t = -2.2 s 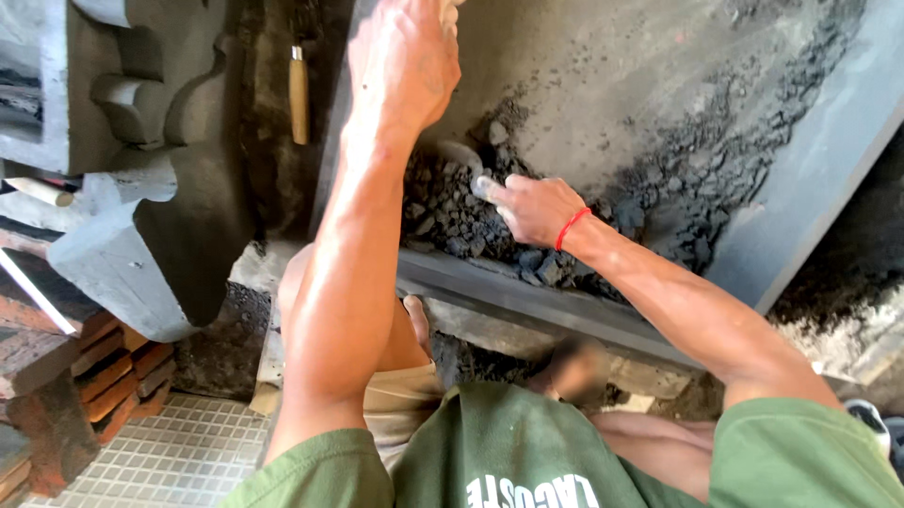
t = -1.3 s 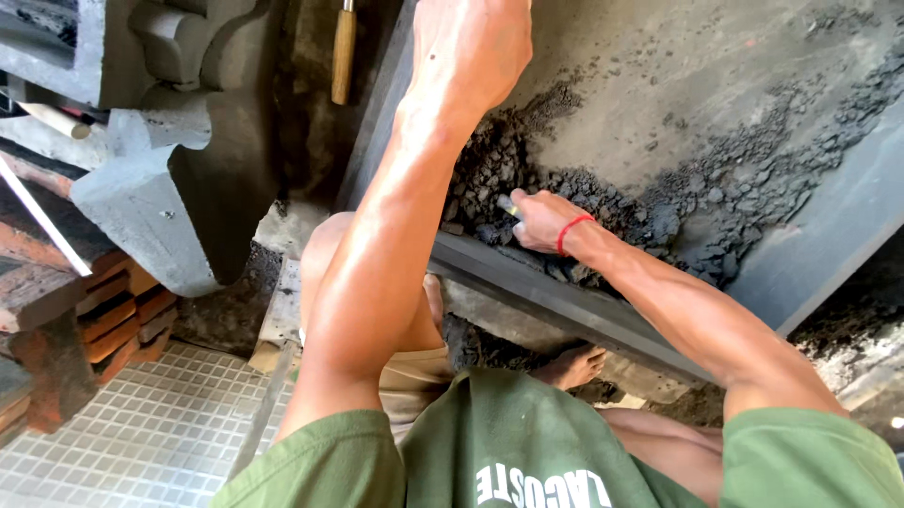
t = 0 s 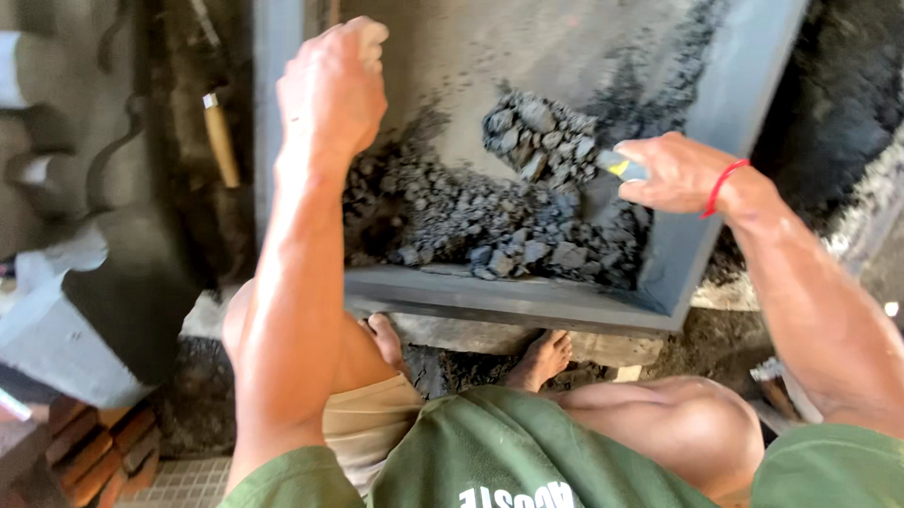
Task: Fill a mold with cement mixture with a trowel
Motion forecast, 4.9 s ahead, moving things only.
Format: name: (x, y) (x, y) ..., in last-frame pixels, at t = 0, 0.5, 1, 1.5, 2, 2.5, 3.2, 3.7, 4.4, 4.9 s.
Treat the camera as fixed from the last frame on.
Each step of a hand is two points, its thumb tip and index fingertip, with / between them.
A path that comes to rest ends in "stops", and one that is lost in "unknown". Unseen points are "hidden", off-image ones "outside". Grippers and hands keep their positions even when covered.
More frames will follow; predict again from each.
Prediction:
round-bladed trowel with yellow and grey handle: (586, 155) (857, 184) outside (793, 72) (391, 136) (391, 197) (487, 80) (437, 220) (408, 219) (506, 167)
left hand: (369, 64)/(382, 37) (383, 68)/(398, 46) (379, 84)/(389, 58) (353, 60)/(363, 39) (311, 83)/(311, 109) (284, 107)/(299, 112) (305, 104)/(323, 110) (315, 103)/(326, 121) (323, 84)/(329, 108) (329, 86)/(337, 77)
right hand: (622, 189)/(634, 186) (880, 246)/(893, 257) (889, 242)/(894, 213) (784, 117)/(774, 121) (407, 160)/(402, 152) (409, 223)/(402, 204) (504, 111)/(515, 104) (456, 251)/(448, 229) (430, 233)/(417, 218) (538, 190)/(527, 162)

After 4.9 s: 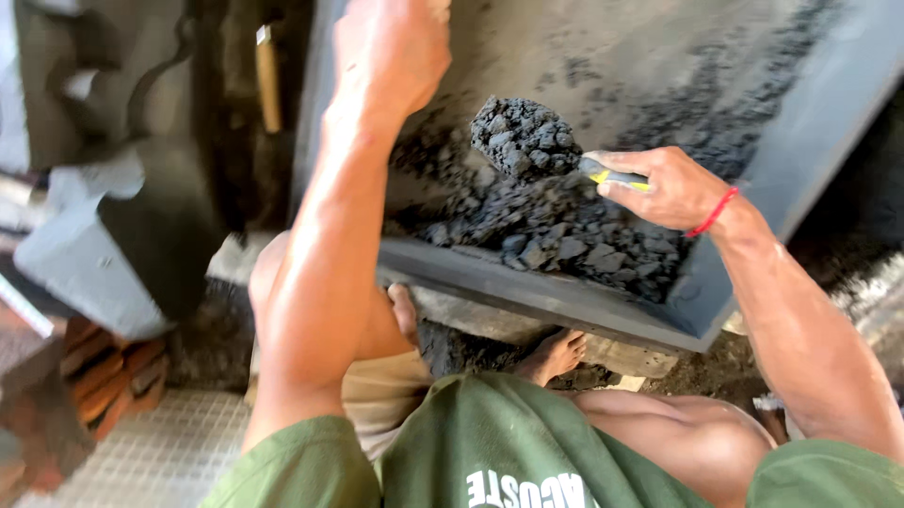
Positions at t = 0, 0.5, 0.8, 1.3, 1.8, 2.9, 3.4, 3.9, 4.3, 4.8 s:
round-bladed trowel with yellow and grey handle: (572, 159) (878, 177) outside outside (561, 203) (761, 197) outside (733, 97) (453, 147) (661, 54)
left hand: (408, 43)/(419, 34) (448, 23)/outside (451, 27)/outside (436, 25)/outside (401, 32)/(402, 21) (459, 33)/(480, 4) (470, 30)/(482, 6) (445, 31)/outside (426, 19)/(428, 9) (419, 22)/outside
right hand: (602, 191)/(593, 158) outside outside outside (589, 238)/(582, 212) (794, 254)/(791, 206) outside (740, 156)/(748, 120) (478, 167)/(464, 143) (662, 100)/(669, 82)

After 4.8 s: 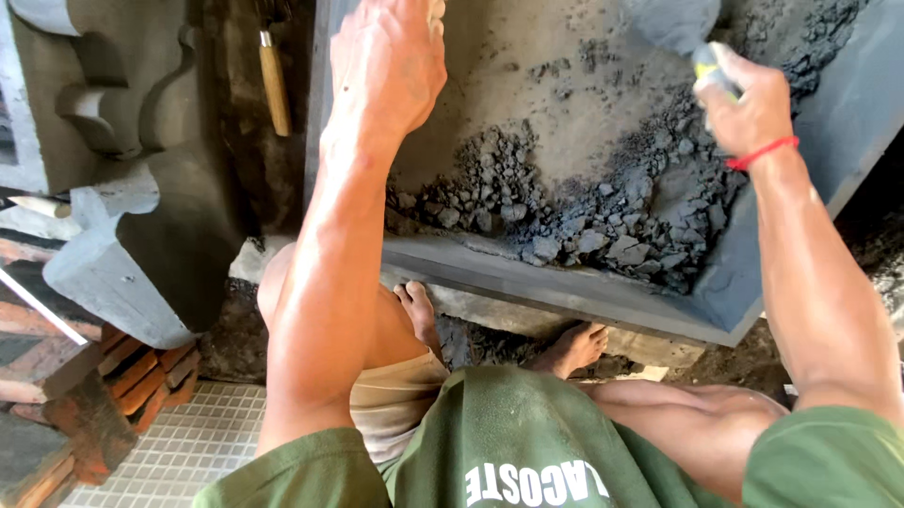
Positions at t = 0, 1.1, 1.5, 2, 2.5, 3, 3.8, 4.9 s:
round-bladed trowel with yellow and grey handle: (691, 40) (523, 216) (769, 172) outside (602, 101) (449, 200) (525, 135) (842, 218)
left hand: (431, 28)/outside (431, 51)/(442, 58) (458, 37)/outside (474, 40)/(495, 16) (404, 54)/(423, 50) (386, 48)/(390, 53) (398, 46)/(411, 46) (724, 275)/(725, 173)
right hand: (691, 90)/(699, 70) (555, 239)/(544, 215) (822, 231)/(813, 184) outside (630, 158)/(619, 137) (469, 220)/(455, 195) (563, 161)/(559, 158) (844, 315)/(841, 273)

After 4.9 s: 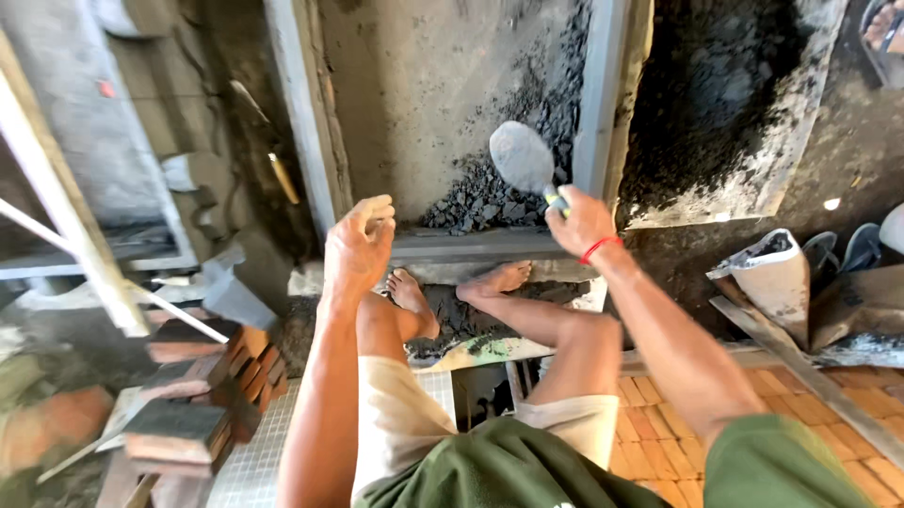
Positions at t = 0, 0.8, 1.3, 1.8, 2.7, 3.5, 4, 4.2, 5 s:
round-bladed trowel with yellow and grey handle: (537, 175) (508, 65) outside (538, 90) (532, 107) (503, 140) outside outside (537, 6)
left hand: (391, 224)/(390, 201) outside (425, 153)/(428, 160) (402, 50)/(397, 54) (384, 62)/(380, 58) (374, 57)/(373, 55) (363, 74)/(364, 59) (393, 134)/(394, 135) (439, 89)/(435, 95)
right hand: (547, 216)/(554, 197) (506, 92)/(515, 108) outside (528, 98)/(522, 105) (483, 88)/(475, 100) (481, 138)/(478, 145) (480, 12)/(477, 25) (525, 11)/(520, 5) (520, 26)/(509, 34)

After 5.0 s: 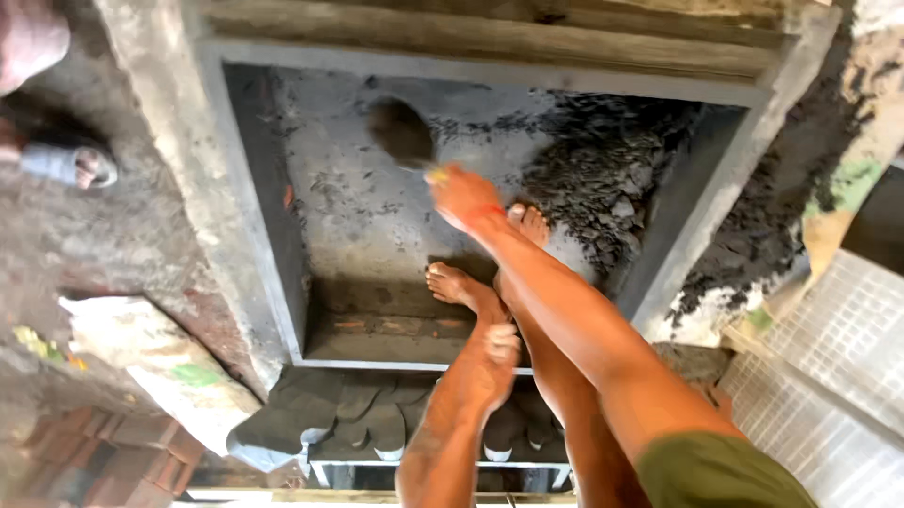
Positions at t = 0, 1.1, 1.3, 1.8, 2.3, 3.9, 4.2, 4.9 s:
round-bladed trowel with yellow and grey handle: (415, 150) (564, 191) (573, 252) (580, 277) (617, 200) outside (533, 78) (552, 260)
left hand: (499, 335)/(501, 322) (536, 158)/(543, 136) (543, 170)/(551, 150) (509, 173)/(514, 155) (504, 153)/(512, 134) (463, 153)/(479, 134) (484, 157)/(482, 142) (485, 154)/(492, 132)
right hand: (437, 183)/(441, 182) (556, 229)/(572, 223) (557, 294)/(564, 280) (570, 298)/(572, 299) (610, 208)/(616, 206) outside unknown

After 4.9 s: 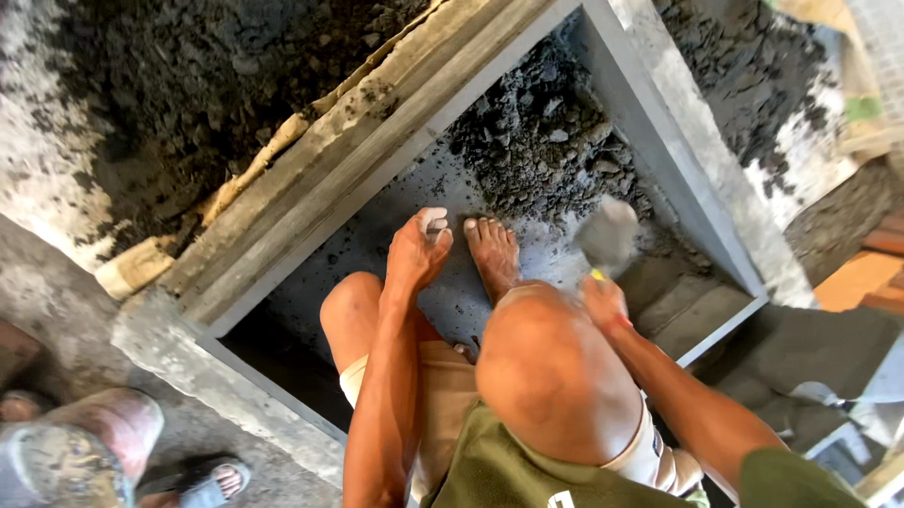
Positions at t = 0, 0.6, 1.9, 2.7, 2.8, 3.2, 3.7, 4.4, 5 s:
round-bladed trowel with yellow and grey handle: (603, 254) (559, 129) (381, 5) (649, 212) (670, 257) (662, 275) (628, 243) (602, 200) (602, 172)
left hand: (447, 236)/(441, 217) (439, 233)/(432, 214) (425, 239)/(421, 216) (436, 233)/(430, 210) (441, 233)/(434, 209) (448, 233)/(444, 214) (442, 234)/(437, 215) (450, 238)/(446, 218) (449, 240)/(444, 218)
right hand: (579, 275)/(585, 283) (552, 167)/(557, 173) (430, 48)/(456, 66) (672, 246)/(670, 228) (686, 280)/(683, 267) (682, 298)/(685, 292) (643, 269)/(649, 265) (621, 232)/(627, 222) (608, 189)/(611, 180)

